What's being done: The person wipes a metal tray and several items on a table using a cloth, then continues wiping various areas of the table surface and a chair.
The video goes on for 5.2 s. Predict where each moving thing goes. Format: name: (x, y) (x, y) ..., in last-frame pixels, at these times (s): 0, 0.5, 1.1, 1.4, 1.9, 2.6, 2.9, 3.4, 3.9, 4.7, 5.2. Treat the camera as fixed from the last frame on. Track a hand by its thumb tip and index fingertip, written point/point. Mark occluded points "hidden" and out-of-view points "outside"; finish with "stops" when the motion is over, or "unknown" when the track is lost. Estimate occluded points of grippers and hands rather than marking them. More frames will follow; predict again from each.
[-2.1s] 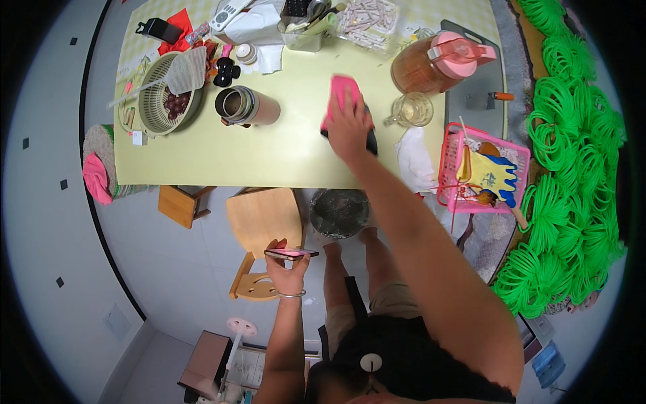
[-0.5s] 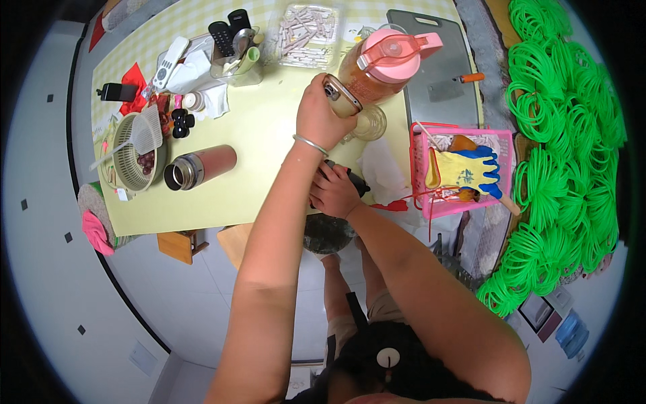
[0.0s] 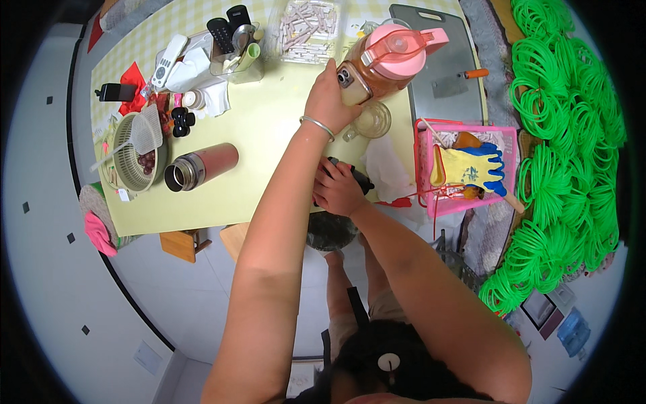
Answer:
pink and black cloth: (346, 178) (323, 174) (334, 174) (268, 191) (283, 197) (481, 248) (461, 237) hidden hidden hidden (187, 377)
wooden chair with backrest: (236, 247) (236, 247) (245, 282) (244, 282) (252, 274) (256, 260) stops
left hand: (361, 109)/(331, 61) (304, 254)/(289, 233) (278, 301)/(268, 298) (279, 302)/(275, 301) (278, 302)/(276, 303) (288, 320)/(282, 318) (319, 355)/(319, 352) (337, 360)/(340, 360) (332, 360)/(339, 358) (305, 369)/(312, 365) (338, 363)/(340, 362)
right hand: (316, 194)/(305, 179) (317, 191)/(305, 176) (326, 185)/(324, 166) (267, 207)/(257, 191) (298, 212)/(269, 203) (462, 248)/(455, 237) (450, 235)/(443, 229) (411, 243)/(404, 234) (317, 298)/(310, 288) (191, 303)/(198, 299) (173, 376)/(178, 375)

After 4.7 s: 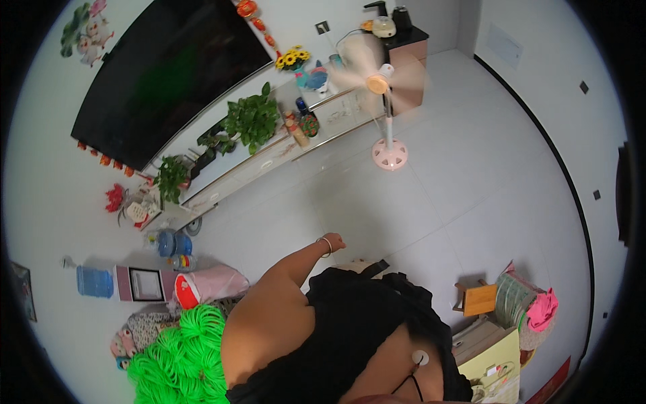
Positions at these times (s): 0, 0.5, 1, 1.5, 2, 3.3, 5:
pink and black cloth: hidden (485, 263) (485, 262) (477, 264) (464, 265) (450, 316) (551, 308)
left hand: (348, 247)/(341, 248) (316, 260)/(313, 258) (332, 225)/(328, 226) (382, 239)/(383, 233) (466, 243)/(466, 246) (517, 204)/(513, 204) (581, 222)/(581, 222)
right hand: (455, 334)/(451, 330) (501, 267)/(497, 257) (502, 271)/(498, 256) (496, 274)/(489, 268) (474, 270)/(472, 263) (459, 330)/(460, 329) (550, 314)/(549, 315)

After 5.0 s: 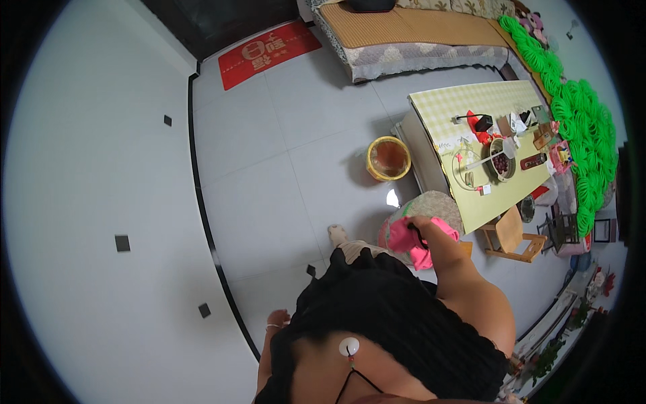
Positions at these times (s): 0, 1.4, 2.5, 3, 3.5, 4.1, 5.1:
pink and black cloth: (406, 234) (425, 115) (424, 101) (428, 103) (424, 102) (422, 102) (416, 130)
left hand: (288, 316)/(285, 315) (270, 108)/(268, 109) (345, 98)/(344, 98) (344, 99)/(344, 99) (343, 100)/(342, 99) (377, 137)/(379, 137) (372, 133)/(375, 139)
right hand: (403, 223)/(405, 223) (437, 116)/(437, 117) (419, 102)/(426, 102) (420, 104)/(427, 104) (419, 102)/(425, 103) (413, 101)/(418, 98) (411, 132)/(417, 127)

